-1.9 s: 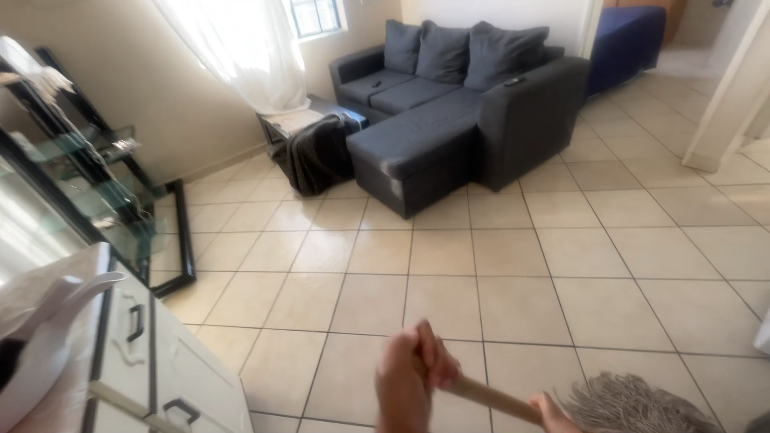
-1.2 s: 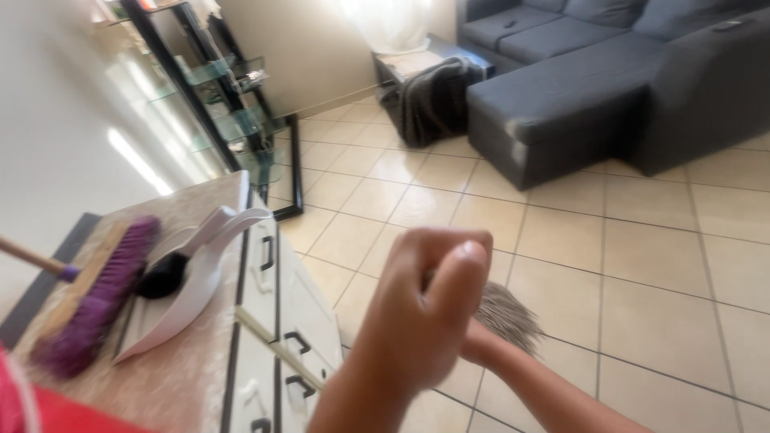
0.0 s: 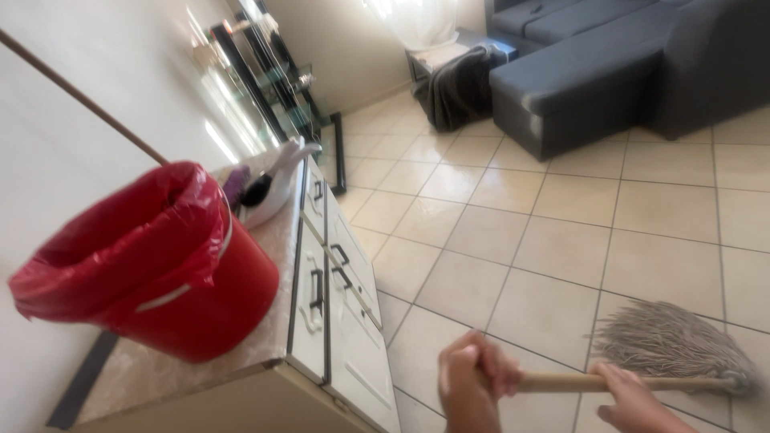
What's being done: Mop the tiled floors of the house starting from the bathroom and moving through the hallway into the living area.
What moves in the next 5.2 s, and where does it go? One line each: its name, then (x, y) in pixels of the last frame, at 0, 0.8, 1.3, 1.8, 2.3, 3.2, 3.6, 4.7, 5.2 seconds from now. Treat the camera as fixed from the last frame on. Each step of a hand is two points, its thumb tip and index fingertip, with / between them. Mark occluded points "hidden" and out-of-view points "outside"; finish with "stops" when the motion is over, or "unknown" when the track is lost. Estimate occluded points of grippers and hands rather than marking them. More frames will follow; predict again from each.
string mop with wooden handle: (644, 384) (378, 315) outside (646, 426) outside outside outside hidden outside
left hand: (459, 345)/(475, 368) (323, 334)/(325, 365) outside (472, 431)/outside outside outside unknown
right hand: (595, 409)/(585, 377) (361, 340)/(353, 343) outside outside/(607, 424) outside outside outside unknown

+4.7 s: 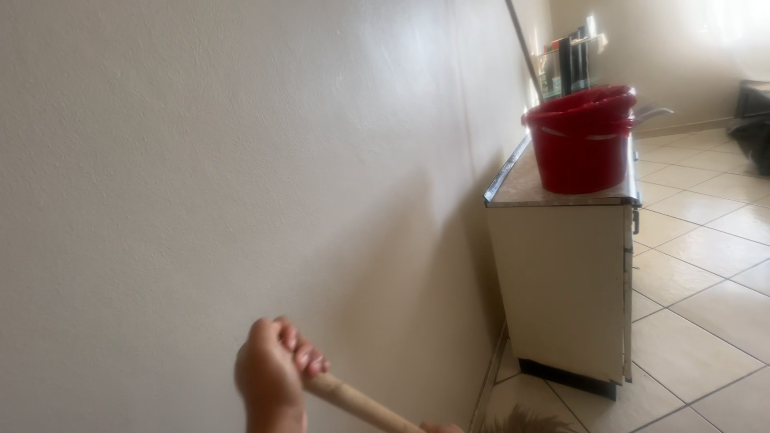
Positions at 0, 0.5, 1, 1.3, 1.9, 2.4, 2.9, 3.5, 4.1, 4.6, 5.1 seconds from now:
string mop with wooden handle: (403, 426) outside (578, 402) (506, 314) (399, 203) (433, 309) (453, 372) (499, 260) (522, 250) (507, 293) (476, 357)
left hand: (277, 326)/(289, 343) (454, 392)/(464, 406) (480, 275)/(485, 296) (460, 190)/(450, 216) (322, 114)/(325, 142) (409, 297)/(416, 292) (431, 385)/(426, 388) (494, 277)/(492, 279) (517, 262)/(513, 263) (496, 318)/(495, 317) (455, 395)/(457, 390)

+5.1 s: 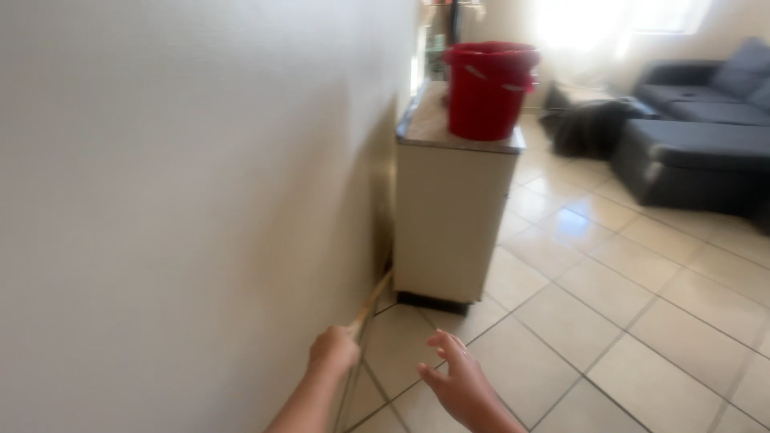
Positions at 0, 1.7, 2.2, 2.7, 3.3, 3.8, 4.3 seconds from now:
string mop with wooden handle: (371, 303) outside outside outside (461, 422) outside outside
right hand: (420, 365)/(429, 343) outside outside outside/(350, 427) (430, 426)/(433, 430) outside outside

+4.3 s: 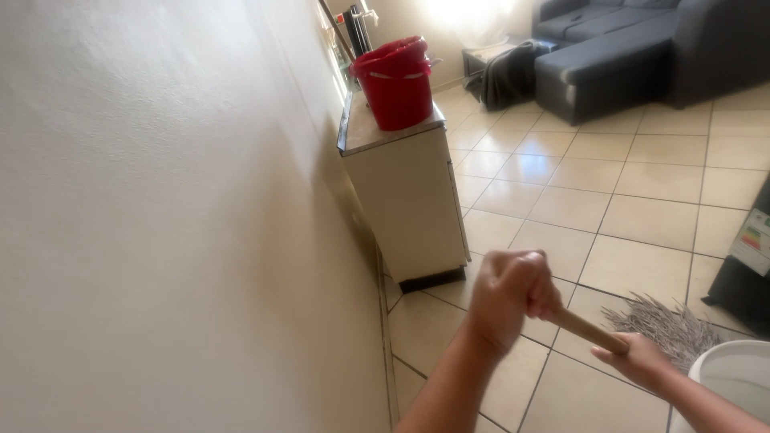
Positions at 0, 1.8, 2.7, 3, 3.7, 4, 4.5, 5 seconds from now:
string mop with wooden handle: (611, 344) outside outside outside outside outside outside outside
left hand: (534, 265)/(534, 295) outside outside outside outside outside unknown

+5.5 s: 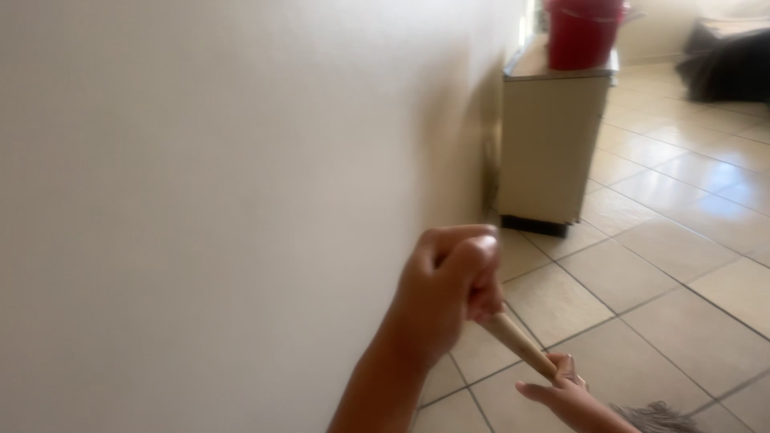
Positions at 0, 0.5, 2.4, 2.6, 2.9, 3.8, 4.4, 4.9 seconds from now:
string mop with wooden handle: (547, 368) (331, 397) outside outside outside (388, 238) (317, 394) outside
left hand: (482, 247)/(470, 286) (221, 327)/(206, 373) unknown
right hand: (520, 385)/(542, 367) (347, 418)/(351, 392) unknown

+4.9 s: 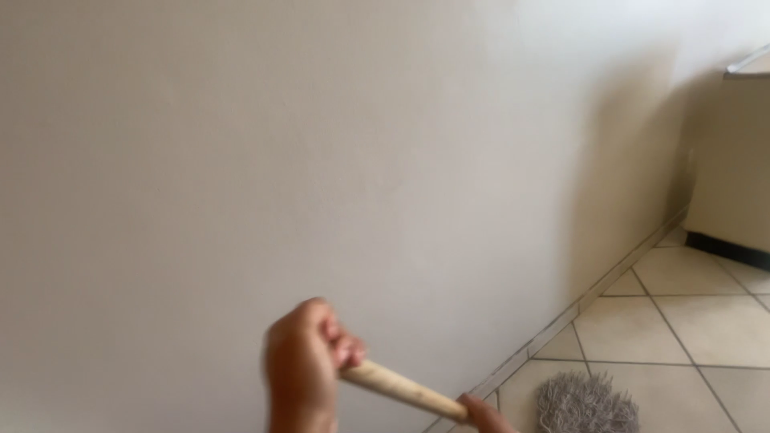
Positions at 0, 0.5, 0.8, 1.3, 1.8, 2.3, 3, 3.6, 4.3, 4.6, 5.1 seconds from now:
string mop with wooden handle: (455, 410) outside outside outside outside outside outside outside outside outside (590, 317)
left hand: (315, 309)/(322, 339) (423, 427)/outside (633, 431)/outside outside outside outside outside outside outside outside (652, 153)/(638, 193)

